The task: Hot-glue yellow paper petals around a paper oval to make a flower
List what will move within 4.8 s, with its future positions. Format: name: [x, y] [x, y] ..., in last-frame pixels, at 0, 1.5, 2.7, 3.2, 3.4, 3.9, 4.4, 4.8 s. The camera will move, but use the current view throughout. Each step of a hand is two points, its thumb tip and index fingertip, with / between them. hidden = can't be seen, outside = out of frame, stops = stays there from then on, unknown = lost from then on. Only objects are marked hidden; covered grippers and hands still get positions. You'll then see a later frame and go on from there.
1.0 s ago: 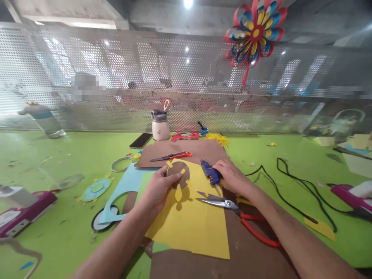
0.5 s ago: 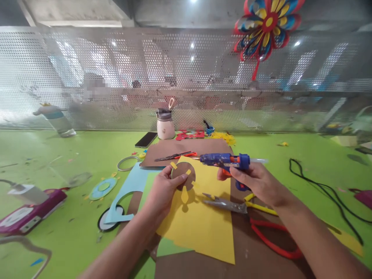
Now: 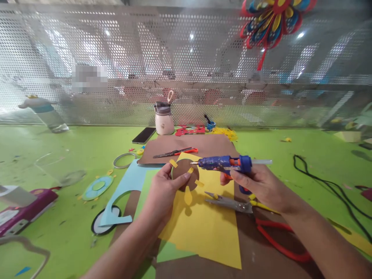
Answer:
right hand: [230, 173]/[225, 181] [229, 171]/[225, 182] [230, 169]/[227, 181] [230, 169]/[229, 183] stops

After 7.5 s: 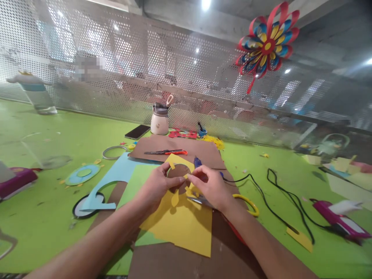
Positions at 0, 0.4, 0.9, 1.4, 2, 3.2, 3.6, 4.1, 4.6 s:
paper oval with yellow petals: [178, 177] [181, 178] [180, 178] [181, 178] [181, 179] [180, 178] [177, 173] [191, 184] [195, 187]
small yellow paper strip: [186, 177] [189, 177] [187, 177] [189, 178] [187, 179] [192, 184] [200, 173] [201, 170] hidden
left hand: [188, 178]/[185, 169] [191, 178]/[187, 171] [190, 179]/[186, 173] [189, 178]/[186, 173] [190, 181]/[186, 175] [186, 178]/[184, 173] [184, 173]/[180, 169] [195, 185]/[194, 183] unknown
right hand: [189, 176]/[191, 178] [189, 177]/[191, 182] [190, 178]/[190, 181] [192, 179]/[192, 184] [192, 179]/[191, 183] [191, 181]/[193, 184] [200, 172]/[200, 177] [203, 170]/[201, 175] [197, 178]/[194, 179]

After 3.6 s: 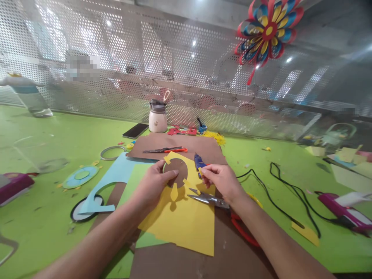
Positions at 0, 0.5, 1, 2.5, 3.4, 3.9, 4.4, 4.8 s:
paper oval with yellow petals: [176, 172] [190, 183] [195, 186] [195, 186] [189, 183] stops
small yellow paper strip: [201, 170] [201, 168] hidden [209, 167] [200, 174] [202, 170] [198, 173] [198, 174]
left hand: [183, 172]/[179, 168] [195, 184]/[194, 182] unknown
right hand: [200, 170]/[201, 175] [203, 168]/[201, 173] [197, 177]/[194, 178] [213, 169]/[212, 169] [203, 174]/[203, 176] [203, 171]/[204, 174] [200, 173]/[200, 176] [200, 174]/[201, 176]

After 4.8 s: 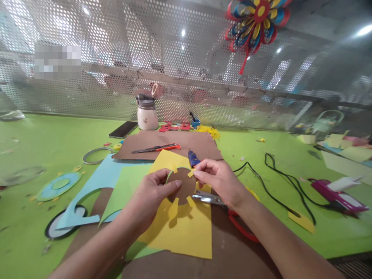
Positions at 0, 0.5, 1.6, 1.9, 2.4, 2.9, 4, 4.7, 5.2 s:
paper oval with yellow petals: [181, 185] [181, 185] [174, 180] [177, 183] [190, 220] [188, 217] [177, 196] [182, 170] [177, 172]
small yellow paper strip: [191, 174] [191, 174] [183, 166] [188, 168] [207, 210] [207, 206] hidden hidden hidden
left hand: [187, 184]/[181, 185] [186, 183]/[182, 184] [176, 174]/[178, 174] [178, 177]/[175, 171] [194, 217]/[187, 193] unknown
right hand: [193, 173]/[195, 176] [193, 174]/[195, 178] [200, 173]/[194, 168] [192, 178]/[189, 168] [196, 219]/[184, 193] [204, 209]/[184, 191] [195, 197]/[183, 203] [191, 176]/[193, 173] [189, 177]/[181, 179]

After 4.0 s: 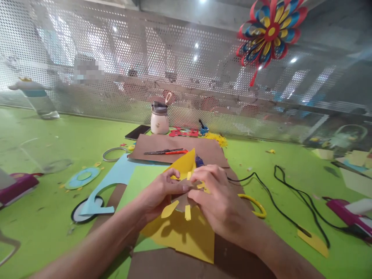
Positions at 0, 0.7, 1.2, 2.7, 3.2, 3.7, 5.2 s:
paper oval with yellow petals: [185, 195] [191, 172] [186, 174] stops
left hand: [191, 184]/[181, 177] [193, 179]/[194, 175] [189, 176]/[191, 172] [188, 177]/[190, 175] [188, 176]/[191, 173] [187, 175]/[190, 173] [189, 180]/[191, 177]
right hand: [202, 198]/[191, 202] [199, 178]/[200, 176] [197, 179]/[189, 180] [198, 183]/[198, 164] [196, 183]/[198, 164] [197, 180]/[198, 166] [197, 183]/[195, 174]

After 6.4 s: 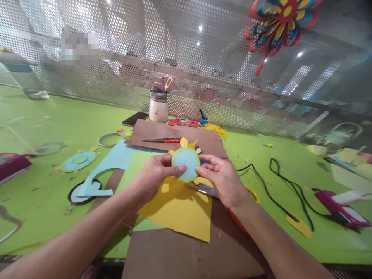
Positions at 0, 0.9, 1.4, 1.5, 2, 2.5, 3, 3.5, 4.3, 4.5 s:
paper oval with yellow petals: [185, 164] [183, 160] [185, 164] [185, 164] [184, 162] [184, 161] [185, 162] [181, 157] stops
left hand: [189, 169]/[190, 163] [186, 164]/[187, 161] [188, 168]/[188, 166] [188, 169]/[188, 168] [187, 167]/[188, 164] [186, 166]/[190, 160] [187, 167]/[190, 162] [183, 161]/[185, 159] [178, 155]/[180, 160] [180, 158]/[181, 162]
right hand: [197, 168]/[196, 158] [195, 166]/[189, 173] [193, 173]/[196, 179] [193, 173]/[198, 180] [195, 171]/[192, 176] [194, 178]/[195, 178] [196, 180]/[197, 180] [200, 173]/[199, 171] [198, 166]/[194, 165] [193, 172]/[194, 174]

